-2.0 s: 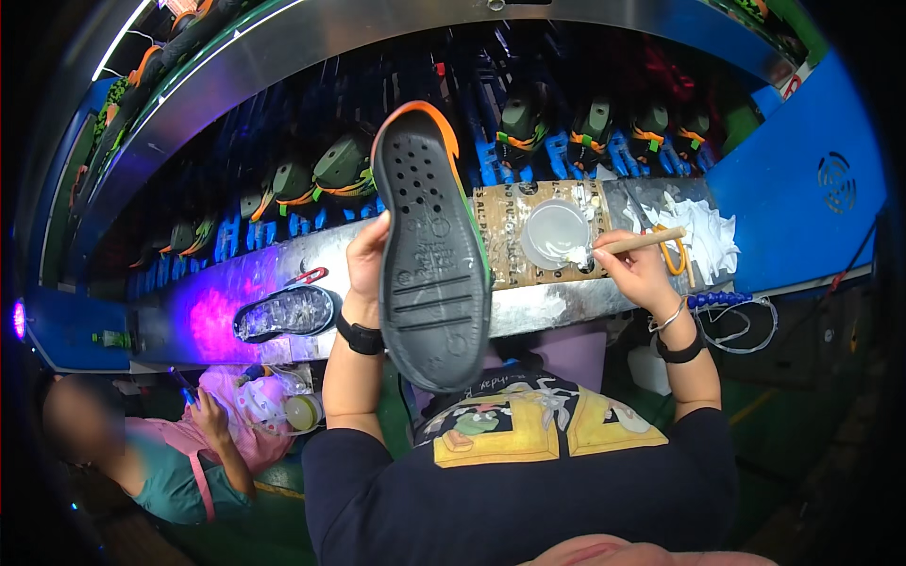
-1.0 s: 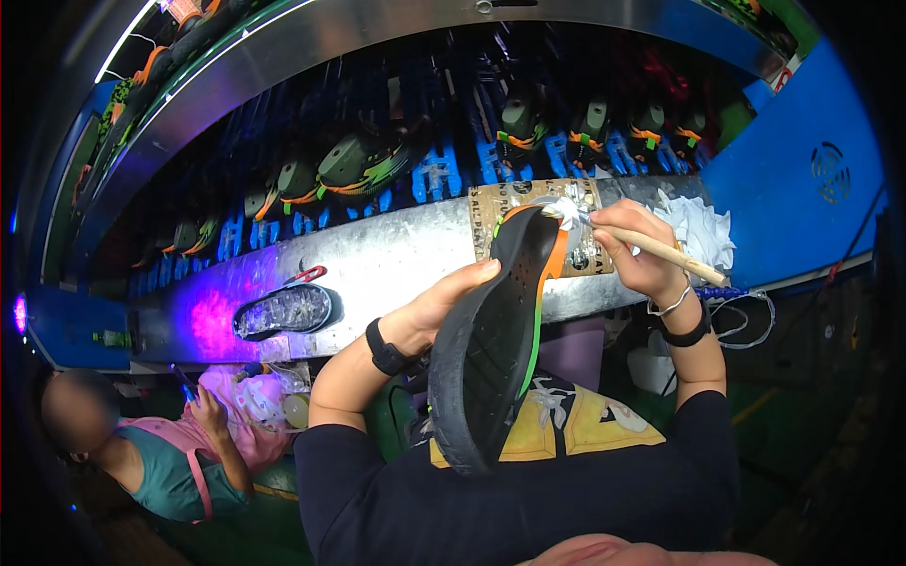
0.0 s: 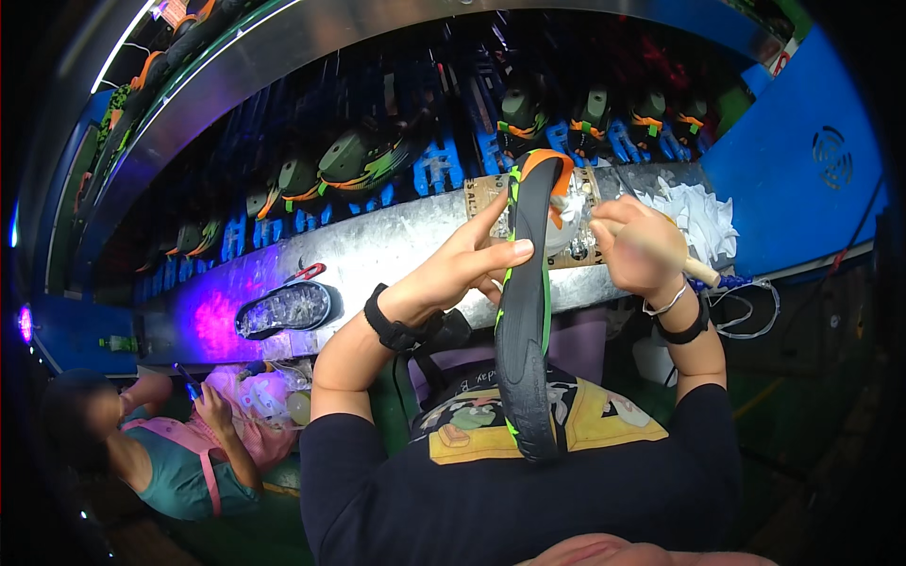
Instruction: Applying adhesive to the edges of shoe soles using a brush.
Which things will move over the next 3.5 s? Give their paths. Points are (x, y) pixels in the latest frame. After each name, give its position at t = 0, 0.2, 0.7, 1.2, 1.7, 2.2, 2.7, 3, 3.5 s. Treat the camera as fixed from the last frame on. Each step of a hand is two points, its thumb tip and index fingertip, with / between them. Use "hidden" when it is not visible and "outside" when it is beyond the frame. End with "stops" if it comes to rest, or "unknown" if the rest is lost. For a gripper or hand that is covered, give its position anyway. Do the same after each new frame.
wooden-handled adhesive brush: (648, 246) (644, 270) (655, 339) (679, 211) (699, 246) (729, 302) (727, 309) (725, 290) (716, 267)
black sole with orange and green trim: (529, 297) (532, 294) (524, 272) (527, 284) (489, 197) outside outside outside outside
left hand: (524, 243)/(513, 197) (529, 238)/(509, 184) (526, 214)/(506, 157) (532, 237)/(515, 165) (471, 132)/(467, 95) outside outside outside outside
right hand: (599, 223)/(601, 220) (592, 260)/(596, 255) (595, 332)/(599, 322) (646, 202)/(644, 190) (687, 242)/(684, 225) (696, 281)/(693, 268) (703, 289)/(702, 278) (707, 274)/(703, 266) (698, 255)/(692, 247)

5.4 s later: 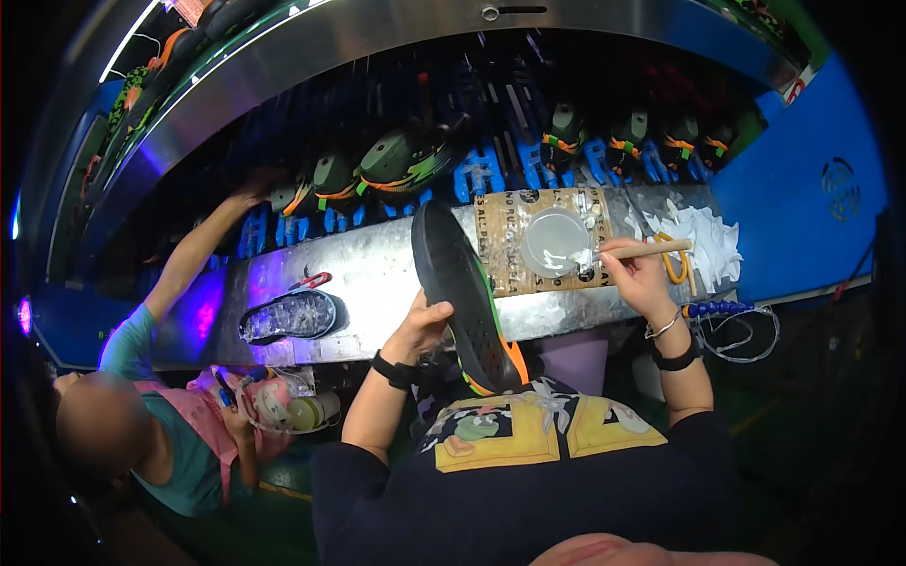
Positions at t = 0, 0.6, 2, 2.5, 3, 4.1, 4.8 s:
wooden-handled adhesive brush: (634, 250) (651, 282) (652, 283) (653, 308) (678, 272) (757, 334) (744, 296)
black sole with orange and green trim: (464, 297) (470, 182) (528, 202) (556, 212) (579, 240) hidden outside
left hand: (451, 307)/(465, 272) (488, 298)/(486, 206) (531, 252)/(535, 183) (555, 269)/(558, 197) (575, 296)/(581, 215) outside outside
right hand: (606, 255)/(607, 252) (617, 289)/(615, 276) (612, 283)/(612, 278) (611, 290)/(618, 282) (649, 233)/(658, 224) (744, 317)/(745, 303) (731, 282)/(728, 274)

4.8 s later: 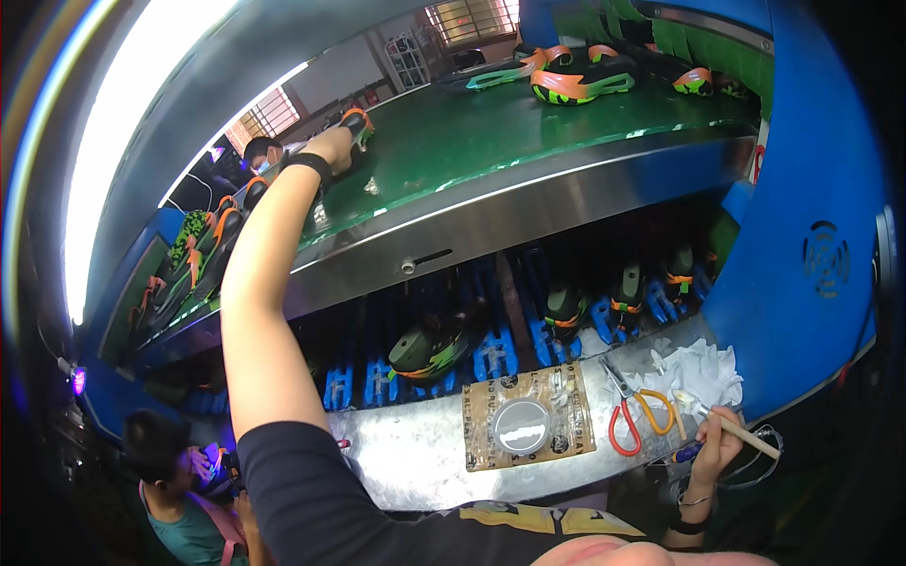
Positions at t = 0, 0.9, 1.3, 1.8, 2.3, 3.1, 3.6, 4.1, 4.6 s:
wooden-handled adhesive brush: (732, 427) (703, 450) (613, 431) (576, 414) (560, 442) (542, 448) (552, 453) (530, 476) (526, 530)
black sole with orange and green trim: hidden (373, 166) (391, 432) (387, 459) (420, 489) (440, 513) (449, 505) (464, 502) (455, 490)
left hand: (343, 156)/(338, 155) (367, 171)/(378, 191) (371, 429)/(405, 380) (354, 437)/(401, 421) (405, 441)/(436, 447) (436, 463)/(470, 470) (436, 464)/(465, 440) (447, 463)/(473, 434) (441, 451)/(456, 405)
right hand: (716, 419)/(713, 411) (684, 445)/(684, 435) (583, 435)/(582, 426) (551, 421)/(552, 417) (533, 440)/(531, 431) (513, 443)/(509, 435) (520, 458)/(520, 453) (501, 464)/(502, 464) (496, 517)/(490, 509)

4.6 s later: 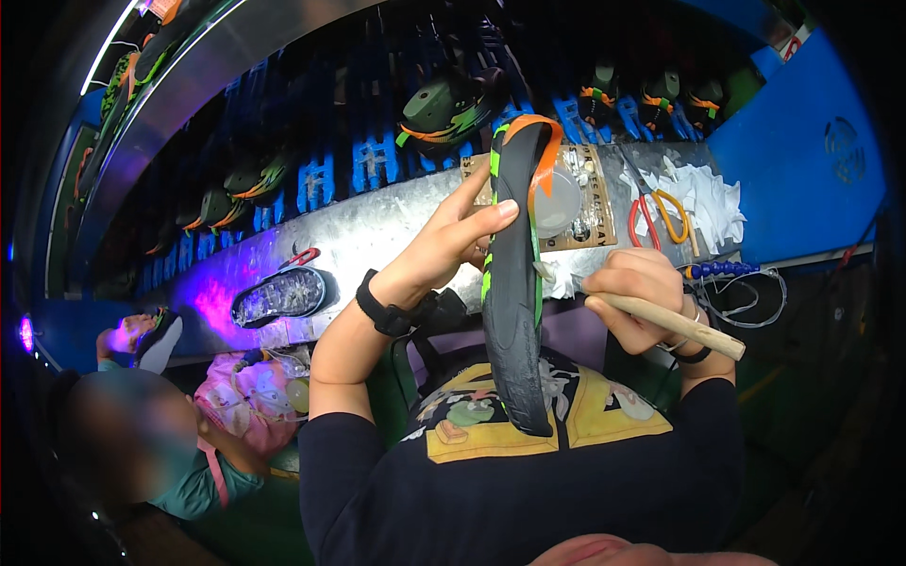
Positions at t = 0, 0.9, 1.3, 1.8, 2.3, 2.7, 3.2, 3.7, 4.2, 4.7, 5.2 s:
wooden-handled adhesive brush: (644, 311) (663, 211) (664, 203) (664, 232) (687, 246) (671, 228) (742, 230) (738, 254) (725, 244) (728, 251) (722, 239)
black sole with orange and green trim: (517, 272) (523, 272) (531, 268) (533, 261) (536, 259) (533, 277) outside outside outside outside outside
left hand: (513, 206)/(503, 157) (531, 201)/(526, 152) (535, 202)/(530, 158) (540, 192)/(533, 156) (543, 195)/(539, 166) (553, 190)/(564, 204) outside outside outside outside outside
right hand: (593, 299)/(596, 285) (632, 206)/(629, 192) (631, 194)/(630, 182) (622, 224)/(621, 214) (639, 254)/(637, 249) (640, 201)/(653, 185) (746, 233)/(737, 206) (730, 251)/(729, 222) (713, 239)/(710, 219) (716, 238)/(711, 222) (710, 231)/(702, 216)

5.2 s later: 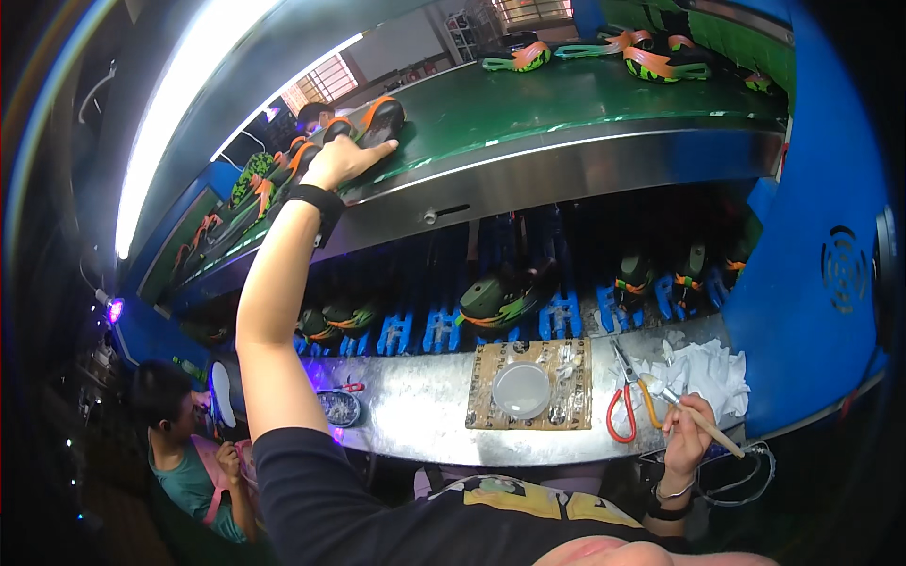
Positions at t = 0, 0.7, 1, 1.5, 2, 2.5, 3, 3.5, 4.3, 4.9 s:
wooden-handled adhesive brush: (701, 422) (647, 405) (608, 383) (593, 367) (586, 364) (576, 375) (531, 421) (533, 422) (524, 428) (517, 401)
black sole with orange and green trim: hidden (347, 382) (400, 415) (422, 434) (400, 373) (384, 356) (408, 345) (401, 342) (435, 350) (452, 371)
left hand: (390, 147)/(339, 146) (297, 335)/(334, 295) (369, 357)/(411, 353) (394, 452)/(430, 429) (388, 398)/(403, 363) (397, 409)/(396, 364) (413, 413)/(411, 341) (413, 405)/(407, 335) (428, 382)/(448, 331) (441, 407)/(465, 355)
right hand: (688, 416)/(683, 401) (629, 401)/(620, 398) (579, 384)/(579, 380) (575, 370)/(575, 371) (561, 376)/(566, 370) (549, 383)/(555, 380) (500, 422)/(497, 415) (500, 433)/(501, 424) (493, 427)/(492, 423) (494, 380)/(490, 375)

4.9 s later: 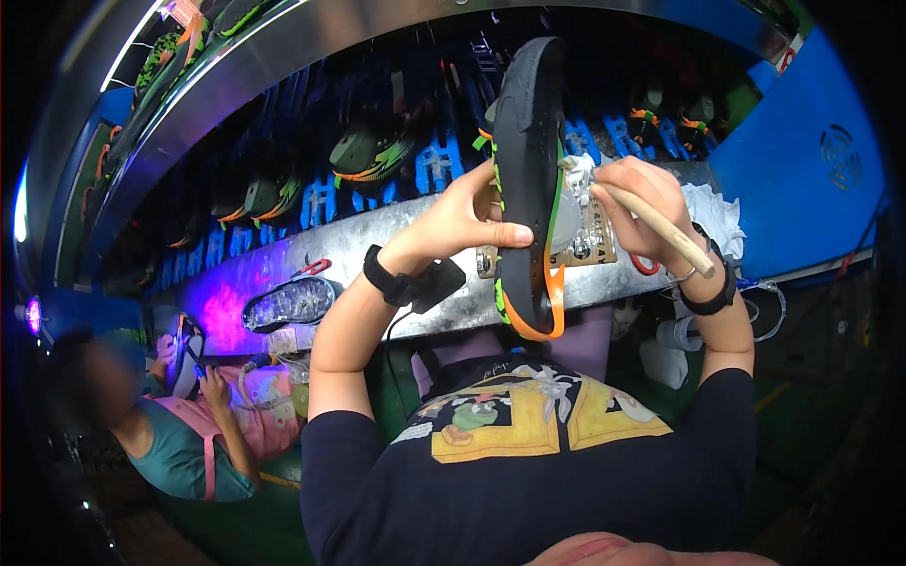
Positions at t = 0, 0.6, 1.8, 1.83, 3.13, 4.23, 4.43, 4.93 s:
wooden-handled adhesive brush: (644, 212) (752, 327) (719, 281) (721, 283) (631, 217) (615, 219) (628, 213) (618, 244)
black sole with orange and green trim: hidden hidden outside outside (447, 288) (489, 304) (495, 302) (506, 293)
right hand: (600, 192)/(606, 182) (733, 291)/(743, 279) (687, 269)/(691, 259) (687, 267)/(692, 257) (585, 214)/(585, 201) (569, 226)/(568, 217) (580, 219)/(581, 212) (561, 235)/(563, 232)

